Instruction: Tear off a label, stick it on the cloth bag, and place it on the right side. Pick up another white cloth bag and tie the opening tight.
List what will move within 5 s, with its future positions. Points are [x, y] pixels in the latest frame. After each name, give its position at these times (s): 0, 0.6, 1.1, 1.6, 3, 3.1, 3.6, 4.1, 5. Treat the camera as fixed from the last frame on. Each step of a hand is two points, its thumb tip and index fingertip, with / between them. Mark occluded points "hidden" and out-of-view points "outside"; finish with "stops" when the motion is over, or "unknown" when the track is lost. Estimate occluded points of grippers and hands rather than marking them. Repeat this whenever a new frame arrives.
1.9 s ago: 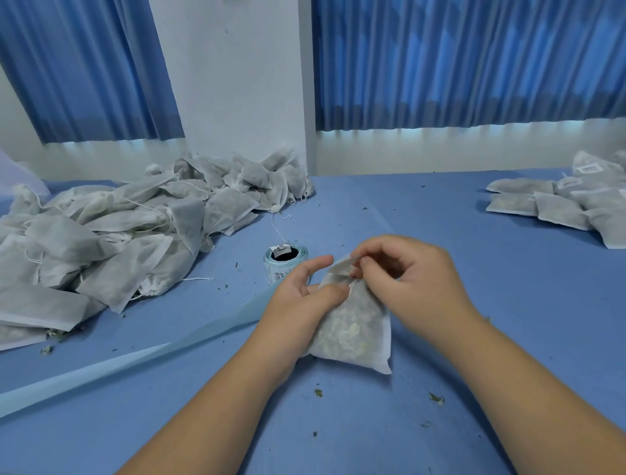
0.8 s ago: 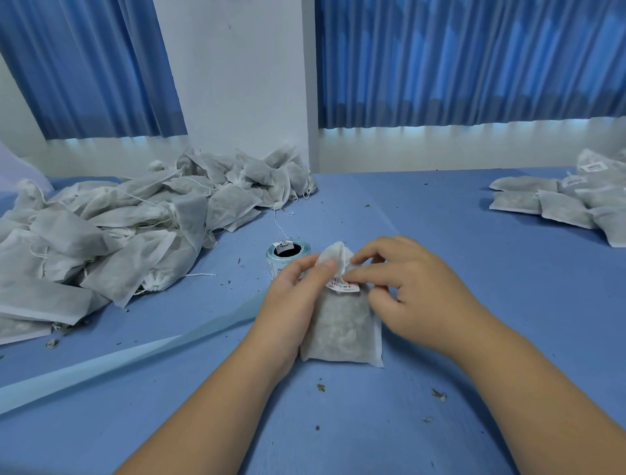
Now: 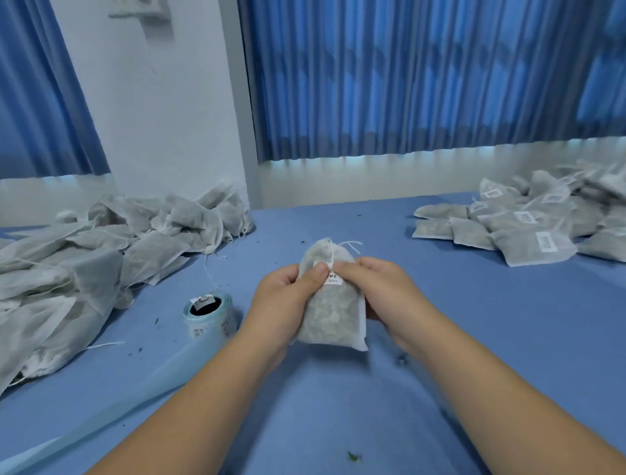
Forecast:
white cloth drawstring bag: [333, 302] [425, 244] [497, 212] stops
white barcode label: [333, 277] [418, 228] hidden hidden hidden hidden hidden hidden hidden
white cloth drawstring bag: [152, 255] [152, 255] [152, 255] [152, 255] [271, 231] [276, 240] [287, 264] [312, 278] [299, 306]
left hand: [325, 265]/[334, 281] [360, 248]/[377, 258] [360, 256]/[367, 254] [297, 217]/[301, 220] [272, 224]/[253, 211] [285, 238]/[266, 228] [284, 254]/[276, 241] [304, 241]/[315, 248] [311, 249]/[319, 264]
right hand: [330, 266]/[330, 281] [430, 249]/[431, 250] [413, 240]/[413, 237] [293, 256]/[283, 266] [275, 246]/[275, 248] [278, 255]/[277, 263] [315, 260]/[311, 269] [330, 243]/[324, 249] [326, 243]/[323, 258]

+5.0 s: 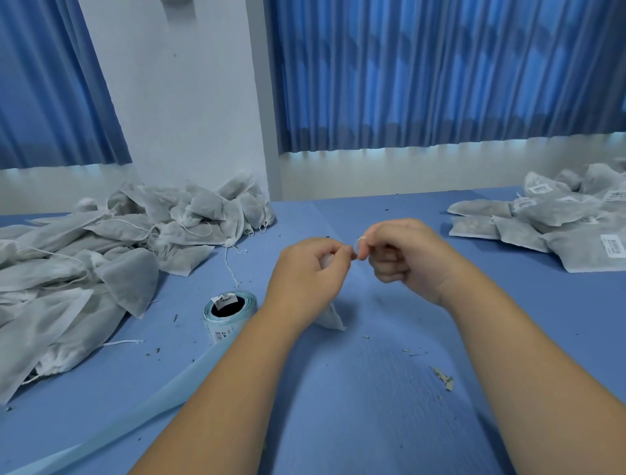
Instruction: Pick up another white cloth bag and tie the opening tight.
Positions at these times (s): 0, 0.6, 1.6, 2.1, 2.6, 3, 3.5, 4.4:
white cloth drawstring bag: [330, 311] [314, 324] [310, 331] [315, 335] [316, 332] [317, 331] [319, 333] [323, 337]
left hand: [345, 248]/[355, 265] [330, 262]/[328, 272] [338, 270]/[333, 281] [342, 279]/[338, 284] [335, 275]/[335, 283] [337, 274]/[333, 279] [341, 275]/[333, 277] [341, 273]/[338, 285]
right hand: [365, 242]/[361, 258] [363, 271]/[356, 264] [343, 276]/[340, 282] [348, 276]/[344, 282] [346, 272]/[348, 269] [340, 271]/[340, 266] [345, 278]/[337, 282] [344, 279]/[345, 286]

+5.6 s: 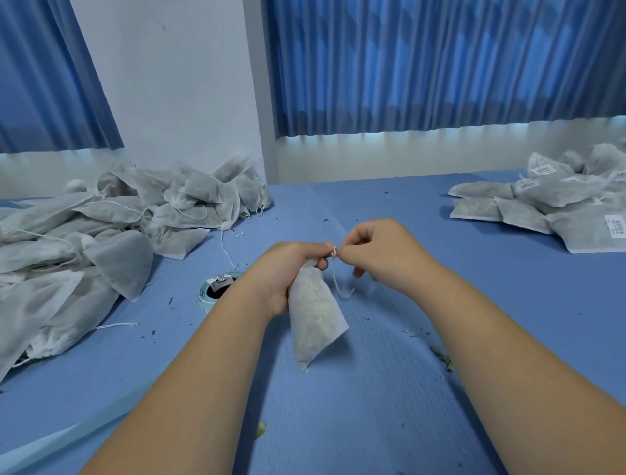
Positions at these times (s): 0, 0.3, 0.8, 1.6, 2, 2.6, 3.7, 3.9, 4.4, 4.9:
white cloth drawstring bag: [316, 312] [316, 308] [320, 314] [321, 312] [325, 308] [327, 312] [352, 316] [344, 296] [326, 280] [319, 268]
left hand: [334, 251]/[332, 263] [329, 248]/[324, 258] [339, 251]/[337, 265] [341, 242]/[343, 255] [328, 233]/[325, 247] [332, 237]/[331, 250] [377, 276]/[359, 290] [351, 250]/[335, 269] [316, 236]/[316, 252] [323, 246]/[325, 254]
right hand: [335, 252]/[341, 257] [334, 250]/[330, 258] [344, 255]/[349, 264] [354, 218]/[366, 220] [357, 230]/[363, 235] [354, 236]/[379, 237] [410, 191]/[426, 198] [380, 183]/[403, 194] [325, 264]/[327, 266] [336, 256]/[312, 254]

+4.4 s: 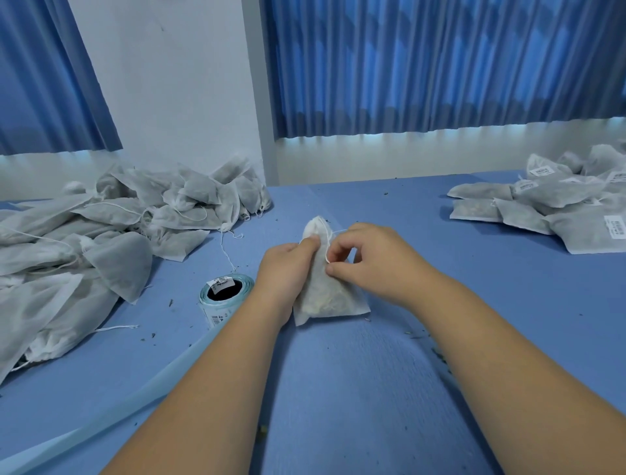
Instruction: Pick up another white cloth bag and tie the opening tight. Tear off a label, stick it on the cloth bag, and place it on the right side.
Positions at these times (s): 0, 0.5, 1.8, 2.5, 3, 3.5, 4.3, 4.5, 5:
white cloth drawstring bag: [327, 282] [320, 269] [195, 364] [187, 368] [185, 372] [189, 376] [166, 372] [174, 368] [251, 331]
white barcode label: hidden hidden hidden hidden hidden [238, 320] [257, 340] [246, 328] [247, 237]
blue roll of labels: [226, 298] [226, 298] [226, 298] [217, 309] [214, 308] [213, 309] [216, 300] stops
left hand: [316, 237]/[317, 253] [324, 248]/[326, 256] [179, 319]/[162, 347] [164, 338]/[159, 357] [156, 340]/[139, 363] [164, 341]/[138, 368] [128, 338]/[112, 368] [143, 335]/[133, 358] [242, 294]/[247, 298]
right hand: [326, 266]/[328, 268] [337, 258]/[313, 256] [232, 313]/[212, 288] [235, 322]/[219, 299] [229, 331]/[238, 329] [236, 333]/[226, 334] [273, 333]/[257, 324] [265, 330]/[245, 320] [259, 257]/[233, 250]

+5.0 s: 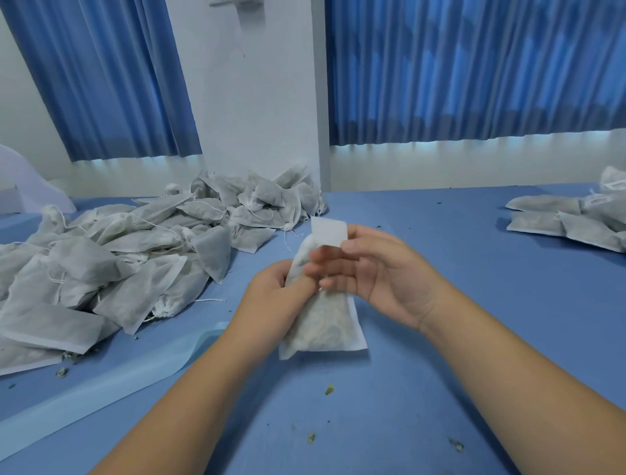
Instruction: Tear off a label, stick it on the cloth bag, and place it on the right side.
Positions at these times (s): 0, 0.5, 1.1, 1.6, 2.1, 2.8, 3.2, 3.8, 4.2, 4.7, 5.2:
white cloth drawstring bag: [323, 309] [337, 326] [339, 343] [329, 345] [322, 338] [328, 340] [326, 344] [346, 319] [414, 252] [549, 250] [559, 252]
white barcode label: [329, 232] [322, 255] [345, 275] [332, 293] [333, 301] [336, 304] [341, 308] [354, 288] [420, 225] hidden hidden
left hand: [319, 278]/[318, 284] [326, 301]/[337, 300] [341, 316]/[346, 319] [335, 315]/[349, 306] [333, 288]/[346, 295] [331, 279]/[343, 298] [345, 287]/[341, 305] [342, 285]/[349, 293] [381, 225]/[387, 234] [443, 233]/[445, 235] [442, 243]/[447, 244]
right hand: [338, 248]/[316, 242] [336, 265]/[327, 257] [360, 283]/[347, 277] [358, 297]/[338, 297] [358, 306]/[328, 298] [338, 299]/[328, 322] [329, 314]/[333, 321] [347, 320]/[337, 312] [426, 255]/[420, 251] [545, 245]/[546, 246] [573, 254]/[569, 254]

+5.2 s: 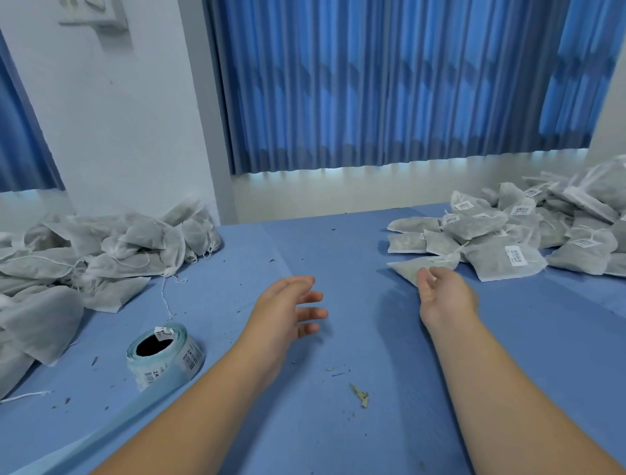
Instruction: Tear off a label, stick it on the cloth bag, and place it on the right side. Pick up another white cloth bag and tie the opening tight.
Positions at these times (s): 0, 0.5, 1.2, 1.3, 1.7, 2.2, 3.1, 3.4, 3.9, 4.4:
white cloth drawstring bag: [46, 322] [46, 322] [54, 315] [57, 314] [86, 307] [226, 249] [255, 294] [272, 305] [270, 318] [214, 390]
left hand: [308, 282]/[315, 281] [256, 279]/[267, 280] [36, 330]/[27, 297] [38, 332]/[25, 293] [41, 325]/[49, 334] [180, 274]/[184, 274] [257, 315]/[253, 286] [259, 326]/[259, 304] [248, 332]/[257, 297] [307, 327]/[316, 312]
right hand: [428, 274]/[427, 272] [272, 298]/[266, 294] [196, 326]/[196, 310] [194, 328]/[195, 312] [190, 329]/[189, 318] [273, 256]/[259, 270] [242, 297]/[244, 305] [270, 309]/[287, 329] [293, 315]/[287, 327] [307, 312]/[314, 329]

